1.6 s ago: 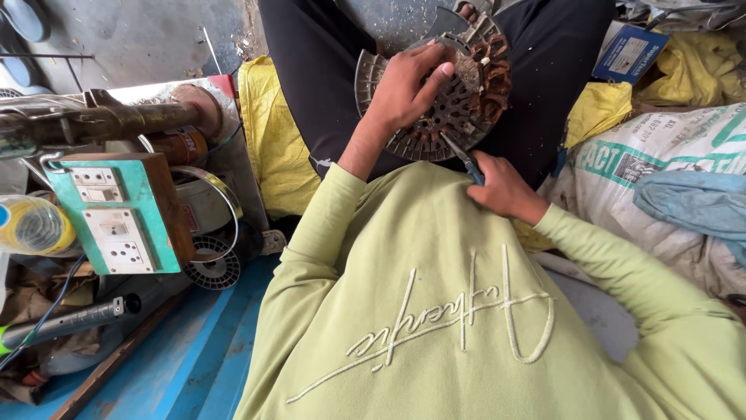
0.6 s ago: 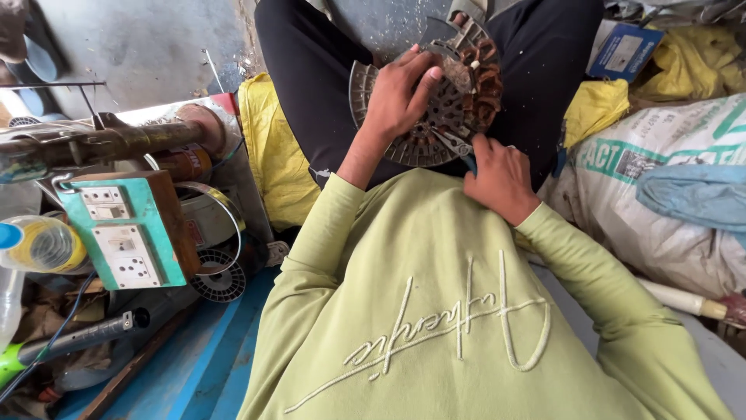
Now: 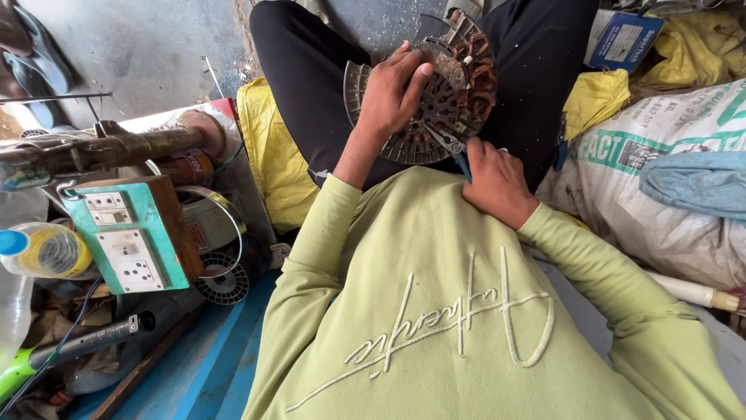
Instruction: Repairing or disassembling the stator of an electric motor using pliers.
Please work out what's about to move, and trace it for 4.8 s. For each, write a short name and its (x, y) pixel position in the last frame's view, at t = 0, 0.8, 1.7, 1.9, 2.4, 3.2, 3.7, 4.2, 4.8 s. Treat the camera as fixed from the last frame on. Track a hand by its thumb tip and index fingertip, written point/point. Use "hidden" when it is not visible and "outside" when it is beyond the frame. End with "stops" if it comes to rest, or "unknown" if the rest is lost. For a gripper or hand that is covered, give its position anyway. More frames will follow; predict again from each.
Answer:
blue-handled needle-nose pliers: (456, 148) (458, 147) (488, 137) (483, 151) (481, 159) (478, 164) (489, 156) (494, 158) (496, 159)
round slotted metal stator core: (425, 103) (426, 101) (414, 107) (413, 107) (411, 107) (407, 106) (400, 105) stops
left hand: (427, 61)/(430, 57) (425, 62)/(428, 58) (404, 79)/(405, 71) (436, 123)/(422, 102) (420, 145)/(421, 138) (443, 122)/(445, 117) (443, 140)/(450, 119) (432, 144)/(433, 135) (440, 135)/(440, 122)
right hand: (473, 175)/(474, 149) (467, 179)/(473, 164) (515, 178)/(493, 162) (511, 191)/(489, 173) (500, 200)/(484, 180) (495, 203)/(479, 183) (506, 201)/(492, 179) stops

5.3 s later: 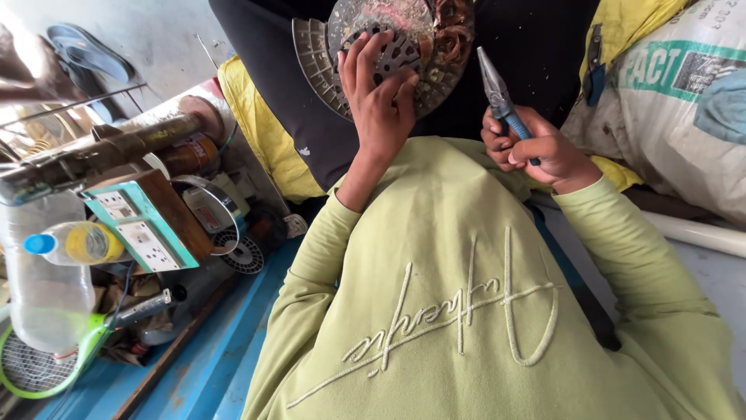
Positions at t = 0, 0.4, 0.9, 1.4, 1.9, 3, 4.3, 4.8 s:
blue-handled needle-nose pliers: (502, 106) (489, 118) (468, 114) (458, 113) (453, 111) (470, 110) (477, 105) (480, 106)
round slotted metal stator core: (380, 63) (374, 71) (383, 56) (386, 59) (379, 61) (388, 67) (356, 93) (345, 97)
left hand: (412, 80)/(411, 77) (431, 74)/(430, 72) (428, 60)/(424, 52) (443, 67)/(440, 57) (442, 72)/(439, 63) (410, 127)/(385, 34) (393, 137)/(330, 44) (384, 145)/(319, 44)
right hand: (516, 162)/(506, 132) (503, 164)/(491, 143) (484, 154)/(488, 120) (469, 153)/(473, 122) (455, 141)/(467, 125) (477, 146)/(491, 130) (483, 142)/(499, 127) (488, 145)/(504, 128)

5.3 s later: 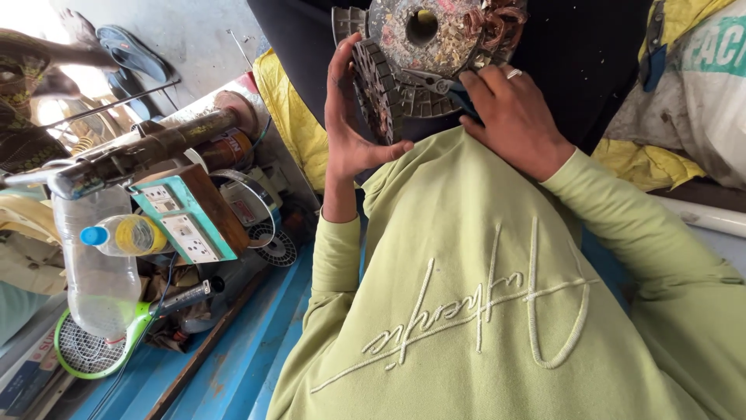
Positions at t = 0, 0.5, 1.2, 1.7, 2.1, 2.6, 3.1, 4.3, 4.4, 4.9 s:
blue-handled needle-nose pliers: (445, 87) (448, 88) (452, 88) (456, 89) (459, 90) (463, 91) (504, 100) (480, 66) (481, 69) (473, 76)
round slotted metal stator core: (378, 93) (391, 100) (397, 88) (411, 66) (416, 56) (407, 42) (409, 35) (398, 46) (390, 52) (385, 54)
left hand: (413, 144)/(350, 40) (419, 158)/(364, 43) (432, 133)/(371, 41) (440, 102)/(401, 26) (438, 93)/(398, 12) (442, 88)/(424, 63) (424, 86)/(427, 71) (399, 11)/outside (393, 16)/outside (390, 21)/outside
right hand: (466, 122)/(467, 76) (426, 84)/(417, 80) (446, 108)/(454, 107) (423, 101)/(431, 98) (435, 113)/(439, 102) (467, 118)/(475, 93) (516, 120)/(522, 115) (474, 78)/(517, 81) (477, 84)/(528, 91) (461, 100)/(505, 110)

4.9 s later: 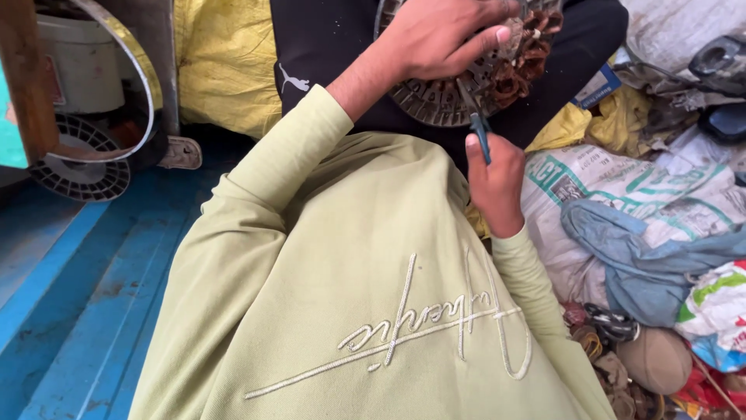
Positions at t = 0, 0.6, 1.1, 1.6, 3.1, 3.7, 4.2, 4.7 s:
blue-handled needle-nose pliers: (478, 121) (484, 118) (484, 115) (486, 117) (462, 129) (500, 118) (510, 123) (469, 141)
left hand: (502, 38)/(511, 6) (463, 76)/(465, 38) (442, 91)/(446, 83) (448, 101)/(450, 91) (504, 38)/(505, 21) (489, 24)/(488, 14) outside outside
right hand: (469, 134)/(483, 161) (478, 132)/(495, 129) (479, 135)/(479, 130) (475, 162)/(473, 120) (457, 168)/(458, 151) (492, 165)/(490, 144) (522, 176)/(494, 133) (488, 187)/(455, 157)

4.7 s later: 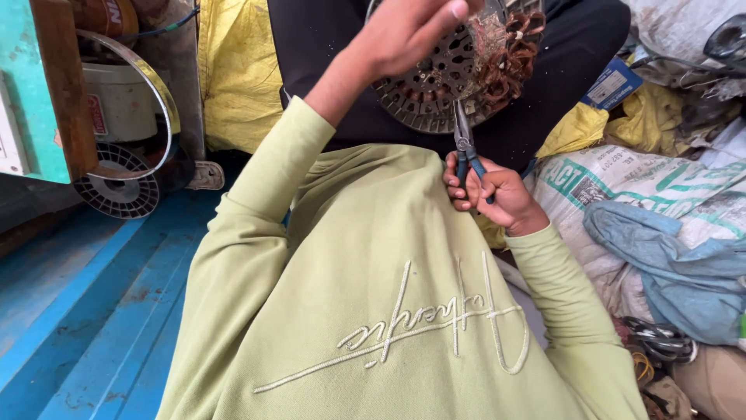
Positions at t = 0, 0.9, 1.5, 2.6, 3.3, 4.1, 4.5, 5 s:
blue-handled needle-nose pliers: (465, 149) (470, 136) (457, 130) (444, 122) (452, 125) (481, 125) (496, 109) (498, 120)
left hand: (460, 4)/(461, 11) (481, 15)/(463, 31) (476, 23)/(456, 37) (473, 27)/(458, 40) (470, 28)/(467, 36) (467, 23)/(459, 31) (464, 24)/(458, 34) (460, 24)/(471, 22)
right hand: (487, 193)/(453, 166) (474, 177)/(462, 149) (455, 160)/(451, 140) (442, 148)/(455, 115) (466, 172)/(454, 148) (462, 167)/(472, 146) (503, 156)/(489, 132) (518, 165)/(489, 142)

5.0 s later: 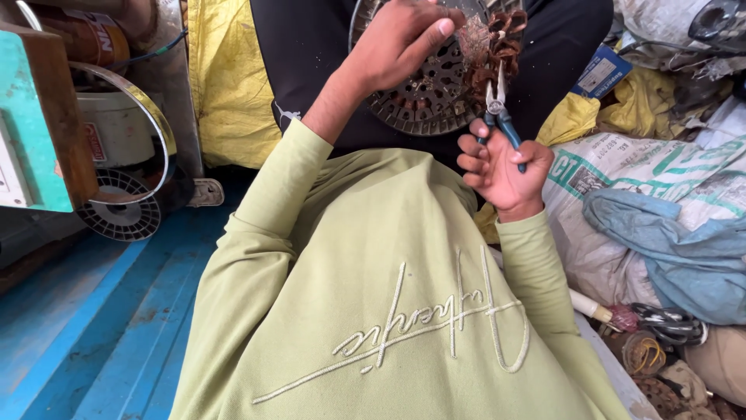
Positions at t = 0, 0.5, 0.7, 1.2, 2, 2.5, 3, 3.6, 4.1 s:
blue-handled needle-nose pliers: (497, 113) (488, 141) (450, 159) (450, 148) (443, 132) (444, 129) (442, 130) (452, 130) (448, 138)
left hand: (447, 23)/(459, 20) (444, 23)/(458, 19) (449, 23)/(459, 26) (456, 29)/(460, 26) (451, 34)/(447, 24) (458, 46)/(449, 22) stops
right hand: (521, 157)/(489, 136) (512, 191)/(480, 165) (488, 200)/(452, 182) (483, 188)/(450, 171) (440, 160)/(459, 124) (447, 153)/(459, 137) (438, 164)/(450, 132) (465, 147)/(470, 136) (450, 182)/(448, 159)

